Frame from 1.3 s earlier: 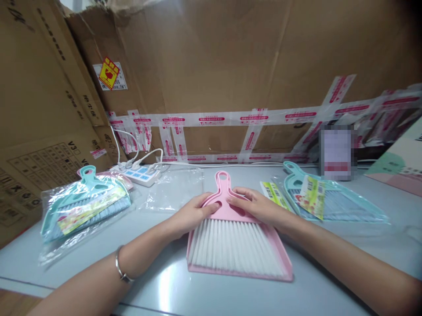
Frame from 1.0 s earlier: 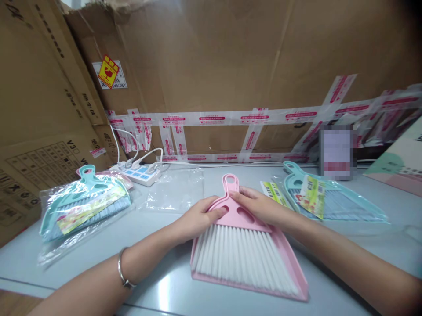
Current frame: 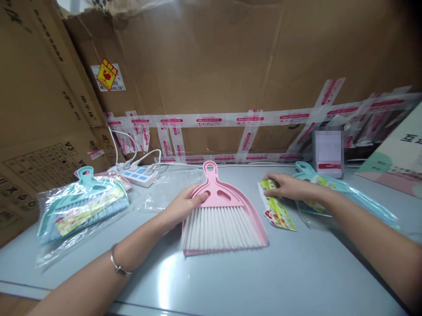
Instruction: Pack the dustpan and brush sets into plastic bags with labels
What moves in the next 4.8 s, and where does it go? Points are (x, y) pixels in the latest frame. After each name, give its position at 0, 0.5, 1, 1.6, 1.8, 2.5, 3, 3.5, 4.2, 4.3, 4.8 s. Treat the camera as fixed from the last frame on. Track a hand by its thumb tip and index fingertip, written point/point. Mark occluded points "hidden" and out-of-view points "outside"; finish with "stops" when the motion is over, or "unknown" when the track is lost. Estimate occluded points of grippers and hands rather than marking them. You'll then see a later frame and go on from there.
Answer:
pink dustpan and brush set: (221, 215) (213, 194) (213, 184) (264, 168) (254, 185) (252, 204) (234, 195) (225, 207) (228, 193) (233, 188) (233, 184)
yellow-green paper label: (276, 207) (233, 204) (216, 187) (263, 165) (253, 180) (248, 199) (232, 194) (228, 205) (228, 204) (233, 199) (229, 183)
clear plastic bag: (169, 189) (169, 189) (169, 189) (171, 189) (175, 189) (183, 188) (191, 183) (210, 194) (218, 182) (223, 180) (230, 187)
left hand: (210, 192)/(212, 188) (202, 177)/(204, 180) (211, 187)/(197, 173) (209, 208)/(203, 195) (208, 201)/(206, 203) (185, 193)/(189, 195) (208, 194)/(211, 197) (218, 203)/(224, 202) (197, 175)/(204, 180) (204, 180)/(210, 185) (227, 203)/(222, 186)
right hand: (264, 191)/(264, 185) (240, 188)/(249, 186) (241, 182)/(260, 168) (264, 166)/(263, 156) (255, 176)/(252, 170) (249, 191)/(243, 186) (236, 189)/(233, 181) (226, 209)/(220, 193) (235, 192)/(236, 180) (238, 189)/(241, 176) (238, 186)/(236, 180)

